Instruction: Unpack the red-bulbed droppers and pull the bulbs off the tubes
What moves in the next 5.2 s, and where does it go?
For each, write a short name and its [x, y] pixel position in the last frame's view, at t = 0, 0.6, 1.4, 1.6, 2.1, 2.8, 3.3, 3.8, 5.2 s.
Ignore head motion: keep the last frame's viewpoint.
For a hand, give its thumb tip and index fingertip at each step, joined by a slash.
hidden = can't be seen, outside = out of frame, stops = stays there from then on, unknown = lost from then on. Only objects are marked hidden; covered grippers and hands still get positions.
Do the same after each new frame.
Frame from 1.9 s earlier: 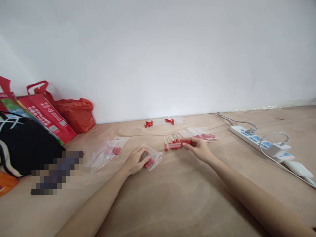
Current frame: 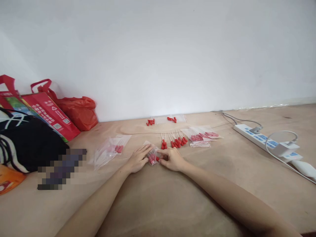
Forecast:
bunch of red-bulbed droppers: [153, 159] [157, 156] [166, 156] [175, 156] [177, 158] [184, 132] [179, 137] [181, 137] hidden
left hand: [147, 158]/[153, 147] [149, 156]/[154, 147] [148, 157]/[154, 148] [144, 156]/[152, 151] [149, 158]/[151, 149] [162, 141]/[161, 136] [170, 140]/[169, 136] [155, 154]/[153, 146] unknown
right hand: [161, 161]/[155, 154] [158, 159]/[159, 155] [168, 160]/[164, 153] [180, 160]/[175, 154] [178, 161]/[175, 159] [185, 134]/[181, 132] [182, 139]/[177, 133] [182, 140]/[179, 137] [180, 152]/[179, 151]

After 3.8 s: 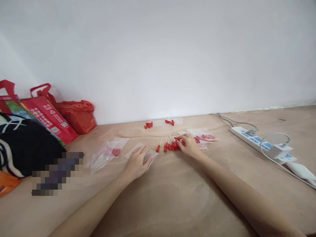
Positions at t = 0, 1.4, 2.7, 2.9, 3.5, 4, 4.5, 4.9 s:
clear zip bag: [144, 156] hidden [104, 154] [104, 154] hidden hidden hidden hidden
clear zip bag: [115, 150] hidden [130, 145] [141, 148] [141, 153] [144, 155] [147, 161] [158, 171]
right hand: [179, 142]/[176, 140] [177, 154]/[177, 154] [176, 155]/[175, 155] [175, 155]/[176, 155] [155, 162]/[150, 160] [157, 162]/[155, 164] [161, 168]/[159, 171] [170, 165]/[168, 167]

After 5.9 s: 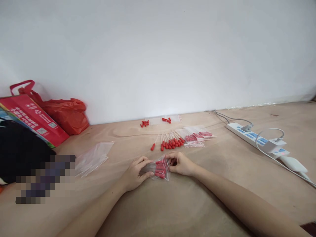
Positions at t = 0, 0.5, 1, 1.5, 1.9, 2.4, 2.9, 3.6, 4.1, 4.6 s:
clear zip bag: [157, 169] [157, 168] [158, 167] [156, 166] [156, 167] [156, 167] [155, 167] [156, 167] [148, 172] [142, 170]
bunch of red-bulbed droppers: [159, 165] [159, 163] [165, 161] [182, 132] [168, 140] [165, 142] hidden hidden hidden hidden
bunch of red-bulbed droppers: [159, 172] [158, 172] [159, 169] [158, 168] [158, 168] [158, 168] [158, 166] [163, 163] [177, 155] [183, 129]
left hand: [153, 173]/[155, 164] [153, 173]/[155, 164] [152, 170]/[155, 164] [150, 170]/[153, 163] [150, 170]/[152, 164] [151, 171]/[153, 164] [152, 169]/[153, 164] [152, 173]/[155, 158] [141, 173]/[147, 164] [153, 173]/[158, 161]
right hand: [165, 169]/[160, 163] [163, 168]/[160, 163] [164, 167]/[164, 164] [185, 130]/[184, 127] [169, 142]/[163, 141] [169, 147]/[167, 143] [164, 173]/[160, 163] [165, 167]/[159, 163] [181, 157]/[180, 153] [182, 131]/[182, 130]

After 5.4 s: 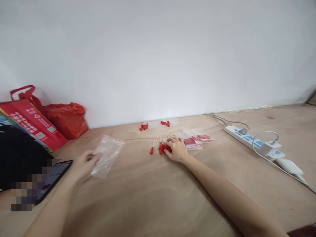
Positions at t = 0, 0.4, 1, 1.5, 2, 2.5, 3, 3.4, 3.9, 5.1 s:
clear zip bag: [106, 157] [94, 162] stops
clear zip bag: [198, 136] [198, 136] [198, 136] [198, 136] [197, 137] [193, 135] [162, 176] [165, 178] [158, 181] [157, 183]
bunch of red-bulbed droppers: hidden hidden hidden hidden hidden [196, 133] [165, 175] [166, 179] [161, 183] [160, 184]
left hand: [104, 156]/[101, 160] [124, 153]/[121, 148] [163, 152]/[161, 143] [163, 153]/[164, 143] [164, 156]/[163, 140] [162, 156]/[159, 140] [145, 162]/[146, 155] [161, 185]/[162, 168] [166, 171]/[173, 166] [167, 174]/[170, 178]
right hand: [165, 150]/[163, 145] [166, 154]/[163, 144] [164, 150]/[161, 144] [164, 149]/[163, 144] [198, 147]/[195, 137] [204, 128]/[202, 128] [171, 163]/[173, 160] [176, 174]/[177, 162] [168, 173]/[171, 160] [172, 176]/[171, 160]

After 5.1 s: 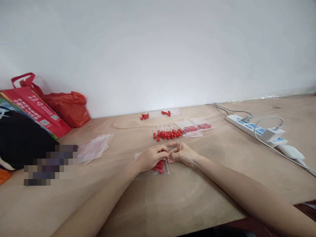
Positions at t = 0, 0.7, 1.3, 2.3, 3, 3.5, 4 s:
bunch of red-bulbed droppers: [158, 167] [157, 163] [158, 165] [158, 163] [159, 161] [158, 160] [159, 157]
left hand: [165, 157]/[168, 162] [160, 152]/[164, 156] [163, 158]/[165, 162] [157, 157]/[163, 158] [154, 166]/[158, 154] [153, 163]/[157, 156] [152, 163]/[156, 155]
right hand: [170, 159]/[170, 146] [168, 160]/[164, 163] [169, 159]/[169, 162] [170, 162]/[171, 164] [166, 170]/[165, 162] [164, 172]/[163, 154] [165, 161]/[164, 156]

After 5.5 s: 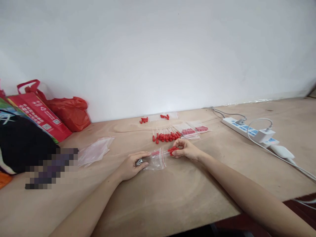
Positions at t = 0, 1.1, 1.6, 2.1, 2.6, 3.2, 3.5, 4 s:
clear zip bag: [154, 160] [148, 163] [147, 162] [146, 163] [150, 163] [154, 164] [151, 163] [148, 161]
bunch of red-bulbed droppers: [171, 151] [150, 142] [149, 137] stops
single red-bulbed dropper: [154, 153] [152, 154] [152, 154] [152, 154] [153, 154] [156, 157] [174, 144] [169, 131]
left hand: [147, 163]/[151, 155] [153, 137]/[154, 140] [153, 131]/[153, 133] [148, 134]/[146, 136] [148, 154]/[149, 149] [151, 164]/[154, 154] [147, 163]/[149, 153] [148, 163]/[152, 155]
right hand: [173, 154]/[175, 146] [161, 146]/[163, 142] [162, 153]/[163, 155] [161, 157]/[162, 155] [162, 157]/[161, 155] [159, 158]/[161, 157] [175, 142]/[177, 142] [168, 133]/[168, 132]

